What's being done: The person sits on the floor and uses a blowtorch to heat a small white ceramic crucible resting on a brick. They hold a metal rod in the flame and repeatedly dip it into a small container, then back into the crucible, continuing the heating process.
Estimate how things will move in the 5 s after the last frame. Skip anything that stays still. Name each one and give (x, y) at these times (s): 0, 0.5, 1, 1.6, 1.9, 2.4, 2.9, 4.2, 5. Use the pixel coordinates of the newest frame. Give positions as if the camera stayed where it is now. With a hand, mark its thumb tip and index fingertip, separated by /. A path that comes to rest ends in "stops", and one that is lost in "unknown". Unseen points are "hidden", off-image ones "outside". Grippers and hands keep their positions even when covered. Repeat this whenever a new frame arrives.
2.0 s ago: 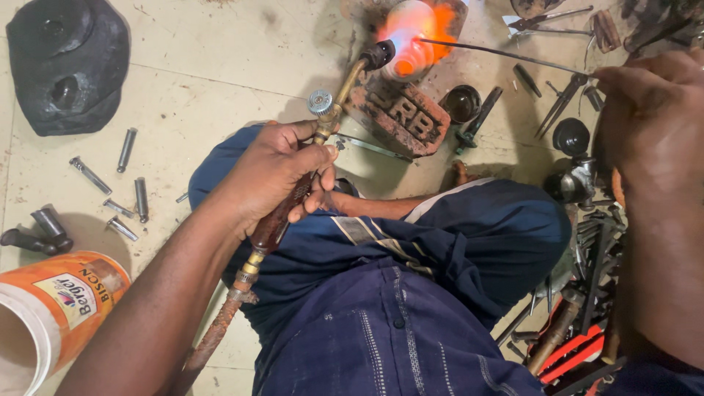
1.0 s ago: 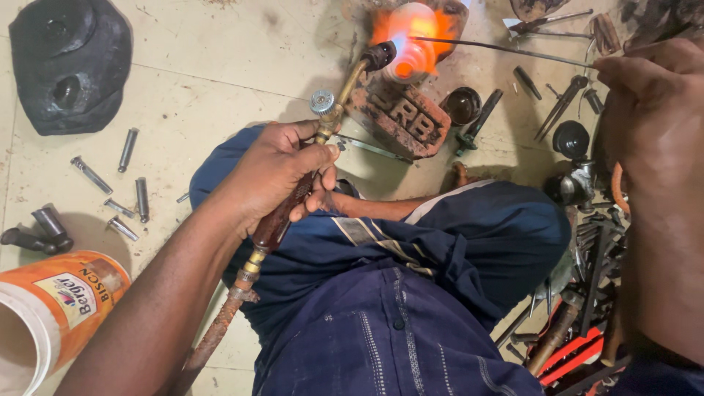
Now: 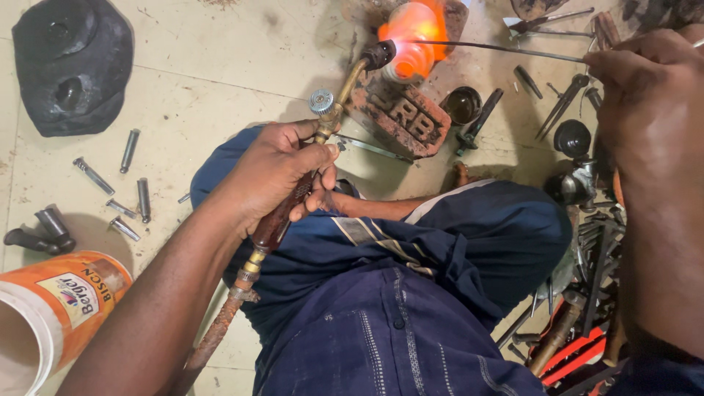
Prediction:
brass gas blowtorch: (324, 131) (319, 128) (348, 135) stops
long thin metal rod with looped end: (517, 51) (528, 51) (530, 76) (509, 98) (507, 97) (511, 100) (512, 104) (510, 106) (510, 110)
left hand: (336, 151)/(336, 157) (330, 148)/(328, 162) (355, 158)/(359, 163) (353, 159)/(353, 171) (352, 160)/(354, 169) (351, 161)/(353, 171) (351, 161)/(353, 170) (355, 161)/(360, 166) (352, 161)/(358, 163)
right hand: (619, 82)/(598, 69) (642, 96)/(625, 85) (614, 125)/(612, 126) (576, 142)/(570, 141) (579, 132)/(575, 140) (576, 132)/(589, 140) (577, 145)/(584, 149) (570, 153)/(570, 156) (571, 161)/(574, 157)

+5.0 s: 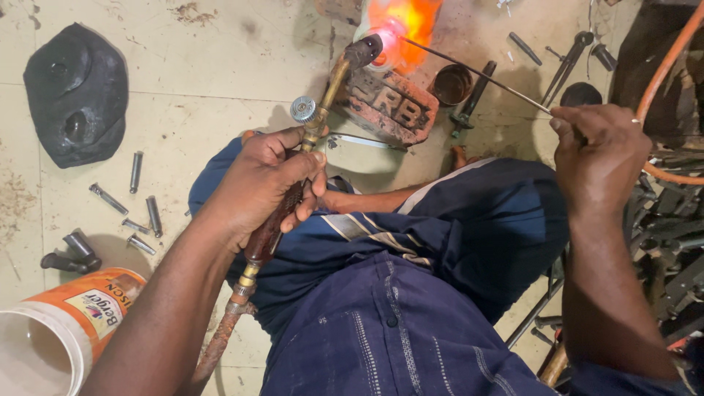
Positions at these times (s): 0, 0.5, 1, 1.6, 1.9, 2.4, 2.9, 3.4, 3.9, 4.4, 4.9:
brass gas blowtorch: (312, 132) (228, 116) (253, 150) (286, 177) (295, 174) (296, 147) stops
long thin metal rod with looped end: (489, 79) (488, 151) (429, 157) (441, 182) stops
metal tweezers: (366, 142) (366, 142) (366, 142) (366, 142) (366, 142) (366, 142) (366, 142) (374, 135) (407, 148) (456, 168) (463, 219)
left hand: (322, 156)/(330, 158) (247, 140)/(262, 94) (268, 171)/(276, 160) (303, 197)/(307, 194) (313, 199)/(310, 205) (311, 155)/(308, 124) (309, 148)/(307, 121) (312, 154)/(313, 127) stops
right hand: (560, 123)/(562, 118) (534, 187)/(533, 183) (474, 220)/(467, 199) (296, 199)/(270, 167) (287, 183)/(258, 154) (487, 108)/(499, 94) (486, 99)/(489, 92) (351, 150)/(354, 144) (352, 150)/(357, 147) (473, 186)/(476, 165) (477, 246)/(484, 236)

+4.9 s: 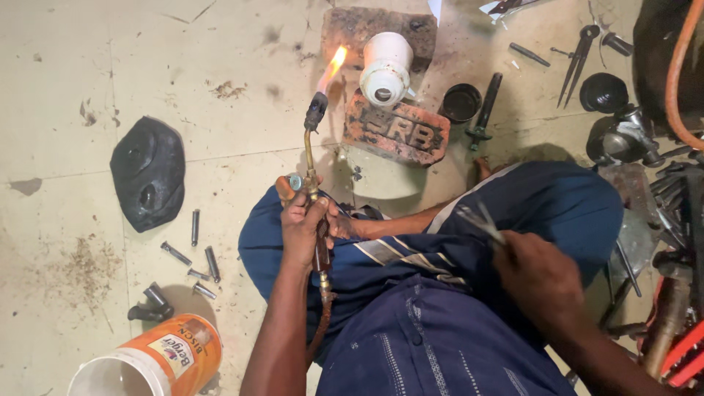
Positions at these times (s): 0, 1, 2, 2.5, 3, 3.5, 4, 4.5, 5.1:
brass gas blowtorch: (313, 191) (320, 170) (344, 149) (326, 147) (336, 137) (336, 143) (337, 146) (310, 179) (325, 209)
metal tweezers: (484, 224) (442, 117) (413, 113) (409, 115) (409, 117) (409, 108) (413, 109) (473, 100) (472, 105)
left hand: (324, 199)/(321, 177) (330, 182)/(331, 166) (354, 159)/(356, 148) (339, 157)/(339, 146) (343, 150)/(346, 146) (346, 155)/(348, 159) (346, 158)/(349, 156) (324, 185)/(320, 166) (336, 217)/(334, 193)
right hand: (497, 246)/(502, 236) (446, 135)/(448, 118) (426, 126)/(424, 119) (425, 127)/(423, 119) (419, 129)/(415, 122) (419, 123)/(418, 116) (421, 124)/(419, 115) (488, 120)/(482, 103) (490, 106)/(486, 105)

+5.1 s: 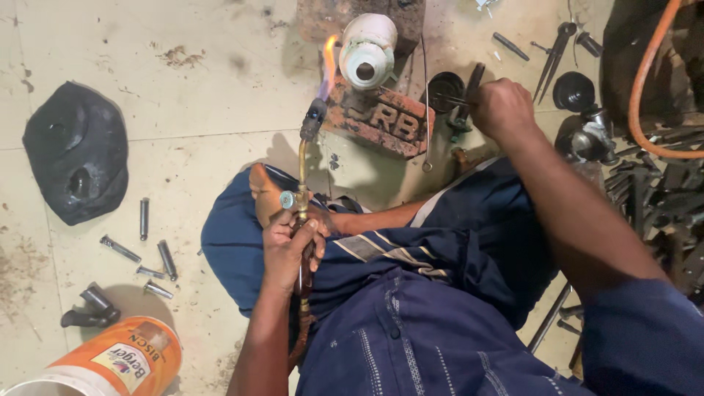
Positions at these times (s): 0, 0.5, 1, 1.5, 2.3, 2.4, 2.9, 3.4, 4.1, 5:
metal tweezers: (456, 101) (457, 97) (417, 59) (391, 59) (468, 112) (467, 112) (461, 102) (458, 98) (446, 104) (448, 100)
right hand: (476, 105)/(473, 104) (478, 105)/(478, 98) (448, 75)/(443, 68) (419, 65)/(415, 66) (485, 115)/(480, 110) (482, 117)/(479, 116) (482, 107)/(475, 108) (479, 101)/(473, 105) (472, 105)/(462, 106) (471, 103)/(464, 106)

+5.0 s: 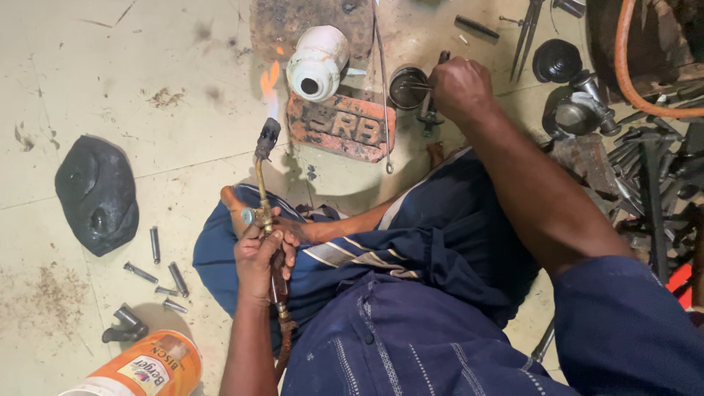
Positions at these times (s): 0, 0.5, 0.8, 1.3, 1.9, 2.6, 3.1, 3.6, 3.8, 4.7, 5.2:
metal tweezers: (418, 85) (420, 83) (427, 87) (424, 88) (429, 91) (367, 69) (369, 65) (390, 62) (389, 63) (395, 74) (400, 85)
small white tapered spout piece: (356, 73) (356, 73) (356, 73) (356, 73) (356, 73) (355, 69) (360, 70) (378, 66) stops
right hand: (442, 84)/(436, 88) (441, 87)/(435, 89) (441, 91)/(440, 87) (439, 91)/(438, 89) (445, 94)/(443, 88) (393, 73)/(393, 73) (393, 66)/(389, 71) (411, 61)/(408, 62) (410, 60)/(408, 66) (414, 70)/(409, 71) (417, 77)/(415, 76)

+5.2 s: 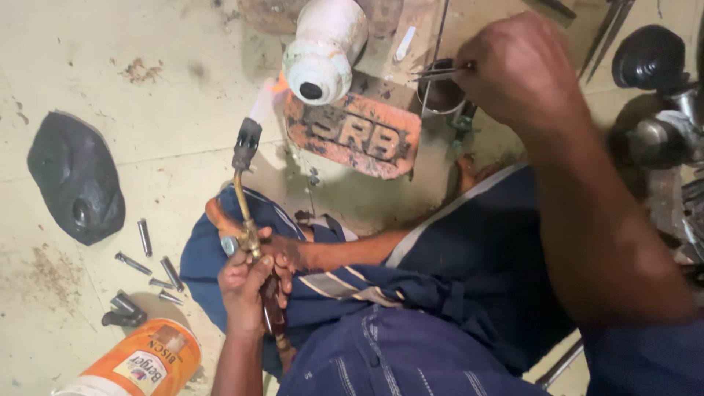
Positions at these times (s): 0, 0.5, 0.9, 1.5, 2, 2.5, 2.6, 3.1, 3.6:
brass gas blowtorch: (253, 245) (254, 255) (248, 274) (254, 263) (250, 262) (244, 257) stops
metal tweezers: (440, 74) (450, 78) (449, 72) (440, 52) (420, 68) hidden hidden hidden hidden
left hand: (269, 256)/(267, 229) (270, 264)/(267, 243) (264, 283)/(261, 259) (270, 272)/(265, 251) (266, 270)/(264, 249) stops
right hand: (466, 64)/(464, 60) (481, 79)/(481, 79) (476, 79)/(472, 76) (460, 50)/(464, 59) (448, 59)/(450, 68) (560, 13)/outside (574, 8)/outside outside (582, 4)/outside

